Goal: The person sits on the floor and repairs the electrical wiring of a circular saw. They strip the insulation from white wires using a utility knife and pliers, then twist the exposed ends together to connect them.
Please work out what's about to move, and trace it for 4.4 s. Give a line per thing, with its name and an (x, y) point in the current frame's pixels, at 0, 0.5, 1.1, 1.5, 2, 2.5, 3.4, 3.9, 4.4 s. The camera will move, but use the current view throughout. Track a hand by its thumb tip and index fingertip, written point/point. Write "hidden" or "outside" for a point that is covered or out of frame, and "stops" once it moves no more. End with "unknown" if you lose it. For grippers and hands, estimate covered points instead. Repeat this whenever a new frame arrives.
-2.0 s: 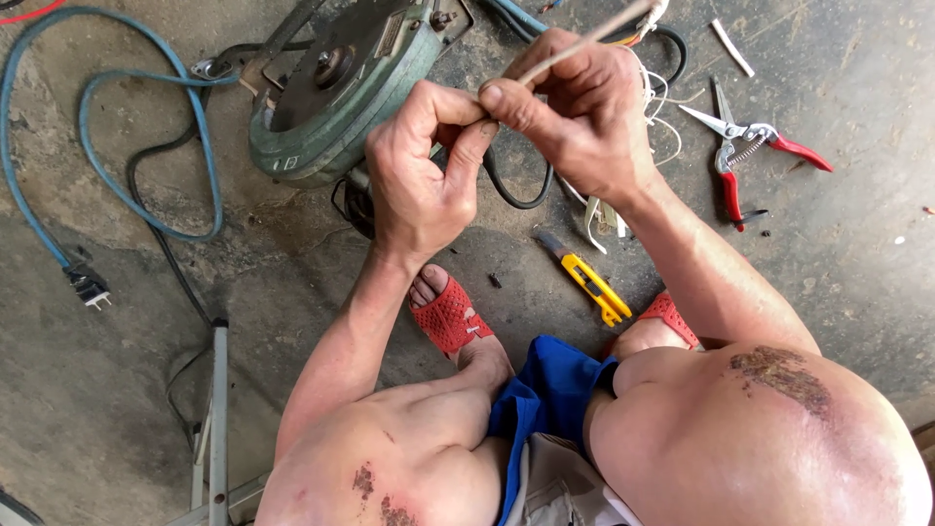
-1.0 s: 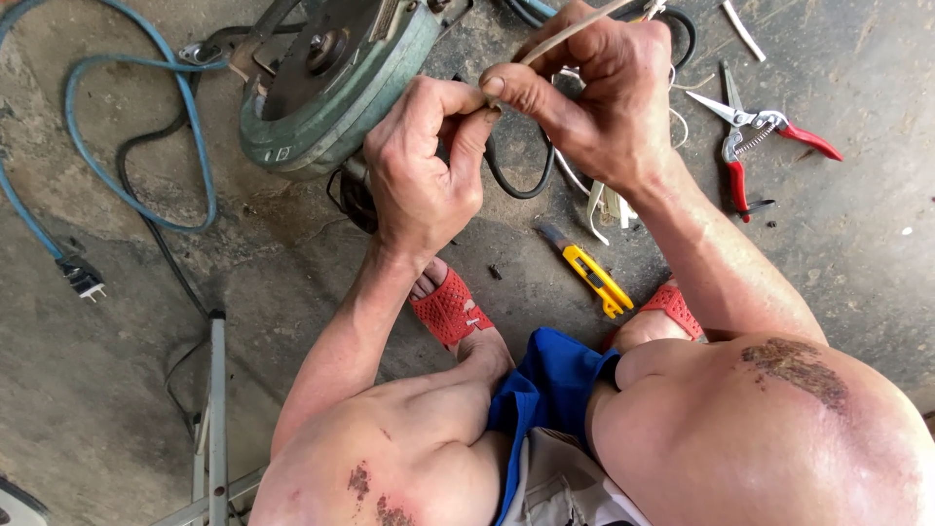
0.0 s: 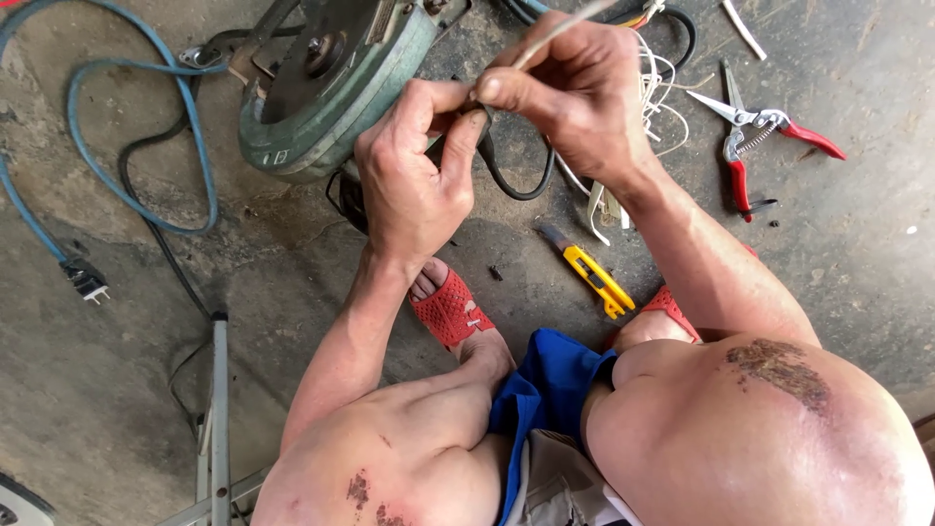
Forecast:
white wire lead: (544, 41) (511, 46) (540, 32) (513, 39) (527, 44) (492, 40) (494, 32) (501, 31) (425, 17)
left hand: (474, 107)/(465, 108) (462, 103)/(459, 119) (459, 106)/(465, 110) (456, 108)/(463, 119) (463, 108)/(467, 113) (479, 88)/(476, 103) (477, 94)/(480, 107) (471, 95)/(462, 112) (456, 104)/(457, 107)
right hand: (479, 82)/(497, 83) (462, 86)/(499, 90) (490, 71)/(501, 71) (472, 80)/(514, 91) (500, 72)/(500, 58) (471, 46)/(499, 61) (482, 51)/(485, 55) (474, 83)/(475, 71) (435, 65)/(469, 69)

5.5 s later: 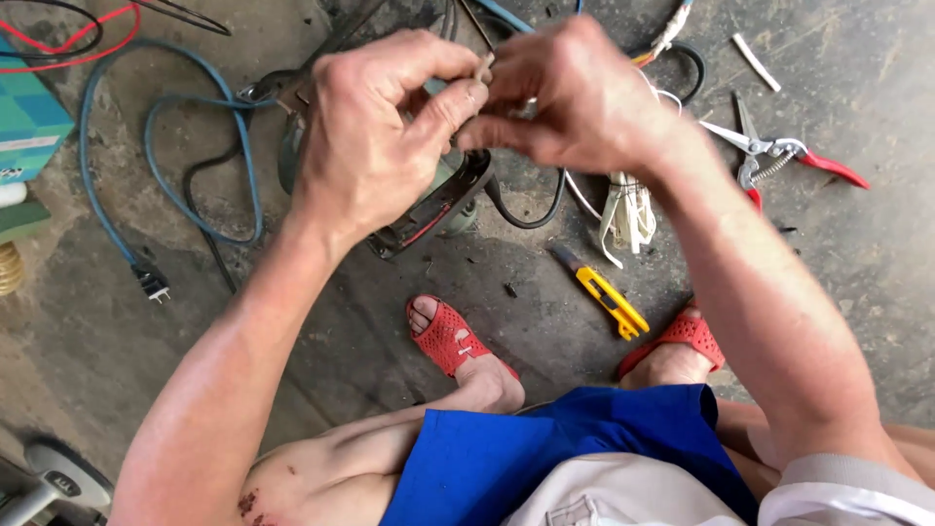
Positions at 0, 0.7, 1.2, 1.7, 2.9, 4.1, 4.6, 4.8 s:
green circular saw: (402, 168) (402, 168) (402, 168) (402, 168) (402, 168) (366, 142) (358, 149) (360, 147)
white wire lead: (484, 70) (472, 87) (463, 100) (435, 140) (424, 197) (425, 209) (451, 190) (446, 185)
left hand: (475, 83)/(485, 72) (502, 88)/(479, 130) (480, 115)/(466, 130) (390, 129)/(408, 123) (373, 257)/(375, 253) (430, 231)/(386, 188) (466, 208)/(448, 175) (444, 198)/(448, 180)

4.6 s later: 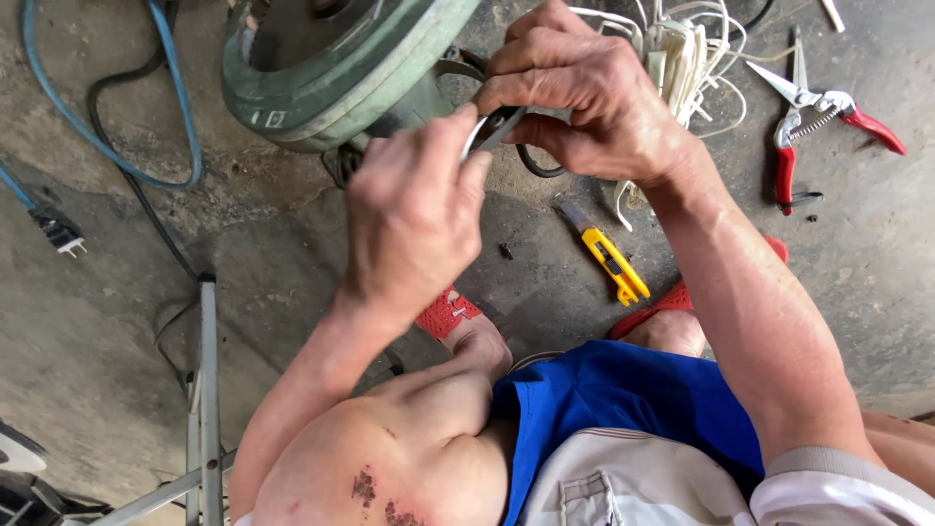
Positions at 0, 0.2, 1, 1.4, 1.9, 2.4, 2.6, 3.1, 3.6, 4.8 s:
green circular saw: (351, 70) (353, 67) (361, 57) (341, 59) (324, 25) (315, 16) (317, 18) (310, 24) (315, 26) (366, 42)
white wire lead: (473, 137) (465, 130) (459, 141) hidden hidden hidden hidden hidden hidden (454, 163)
left hand: (492, 163)/(472, 117) (463, 148)/(466, 123) (488, 168)/(462, 116) (472, 162)/(472, 104) (438, 168)/(471, 119) (431, 152)/(463, 114) (426, 157)/(461, 115) (435, 148)/(448, 96) (439, 153)/(468, 122) (483, 169)/(470, 83)
right hand: (498, 138)/(474, 104) (491, 136)/(472, 103) (499, 124)/(470, 108) (494, 120)/(491, 85) (503, 130)/(495, 97) (514, 132)/(489, 98) (500, 130)/(484, 101) (501, 123)/(476, 111) (536, 138)/(500, 48) (535, 176)/(535, 206)

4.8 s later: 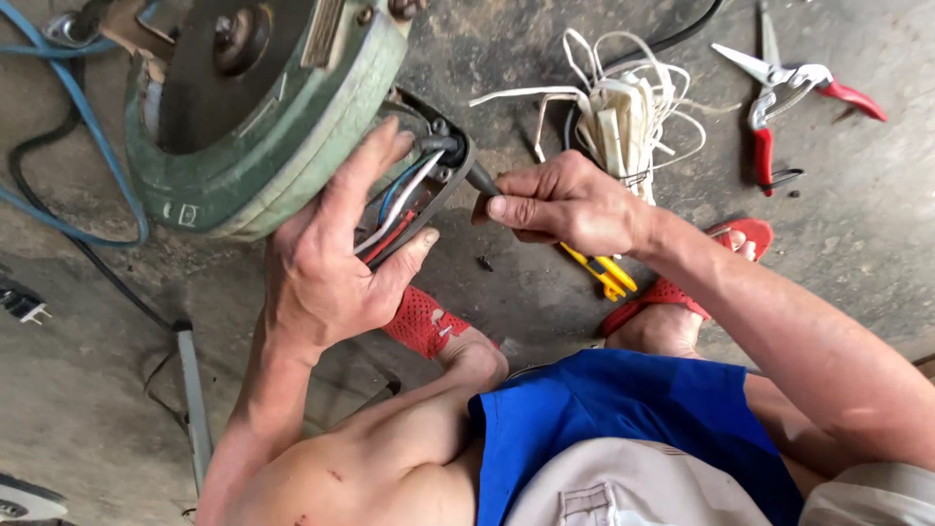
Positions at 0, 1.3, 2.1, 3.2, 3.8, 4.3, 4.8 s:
green circular saw: (270, 114) (234, 137) (229, 111) (269, 123) stops
white wire lead: (400, 205) (400, 205) (400, 205) (380, 209) (383, 197) (394, 170) (377, 218)
black power cord: (489, 187) (525, 231) stops
left hand: (429, 226)/(398, 139) (403, 232)/(418, 206) (326, 242)/(356, 213) (312, 254)/(367, 254) (365, 232)/(369, 199) (389, 201)/(393, 191) (421, 228)/(417, 157)
right hand: (490, 212)/(496, 239) (448, 206)/(424, 144) (445, 177)/(424, 148) (410, 184)/(408, 183) (578, 66)/(558, 18) unknown

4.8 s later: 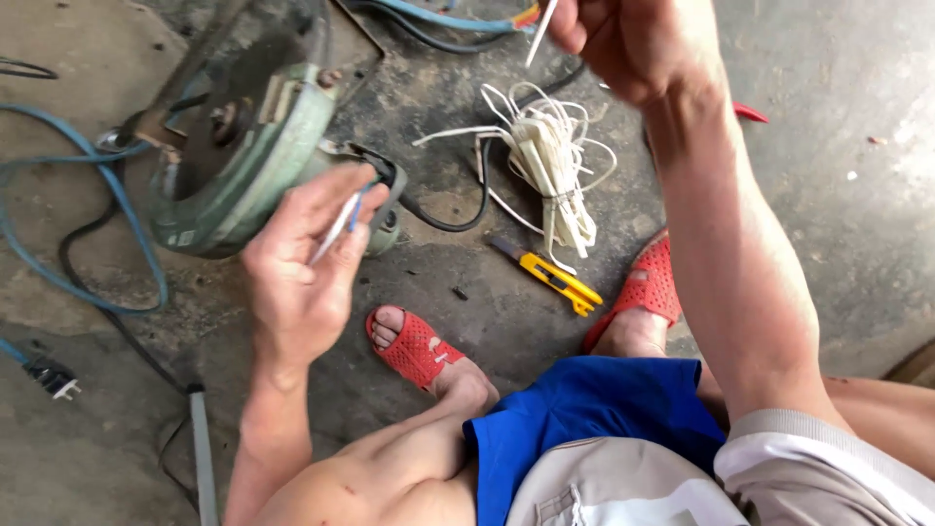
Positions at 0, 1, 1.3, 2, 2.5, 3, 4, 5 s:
white wire lead: (336, 226) (363, 187) (352, 189) (359, 184) (360, 190) (361, 196) (358, 216) hidden
short white insulation sleeve: hidden (355, 147) (351, 149) (361, 148) (405, 104) hidden hidden (470, 191)
left hand: (362, 221)/(356, 171) (347, 167)/(337, 174) (330, 151)/(328, 152) (339, 147)/(342, 141) (386, 151)/(375, 166) (394, 161)/(393, 178) (391, 169)/(401, 179) (389, 174)/(399, 175)

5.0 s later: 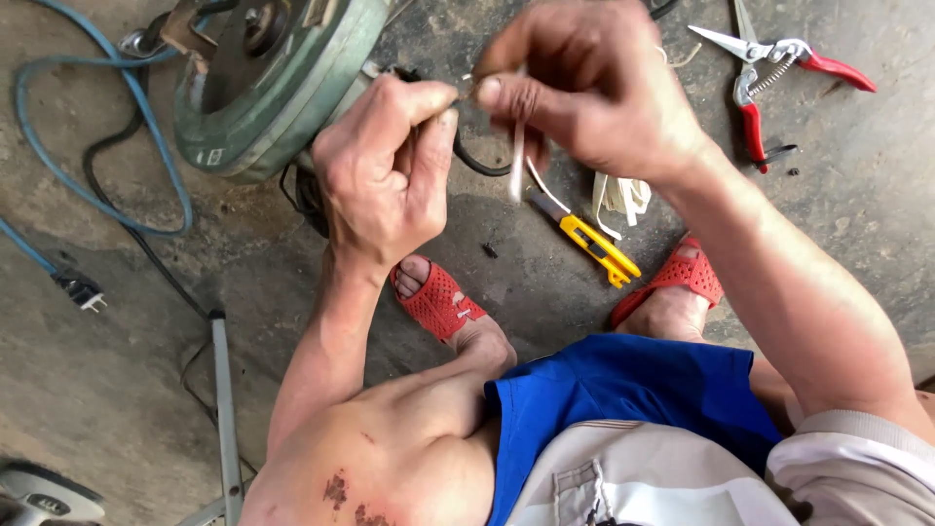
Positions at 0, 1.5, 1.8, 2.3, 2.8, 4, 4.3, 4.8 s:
short white insulation sleeve: (517, 146) (510, 129) (509, 34) (501, 74) hidden (508, 69) (501, 69) (496, 78)
left hand: (443, 115)/(452, 118) (437, 107)/(446, 103) (430, 105)/(440, 77) (428, 100)/(444, 74) (419, 98)/(439, 84) (432, 98)/(447, 86) stops
right hand: (475, 106)/(482, 93) (478, 64)/(493, 78) (499, 51)/(510, 21) (464, 91)/(470, 65) (516, 43)/(455, 16) (493, 79)/(506, 70) (485, 77)/(497, 70) (479, 83)/(494, 79)

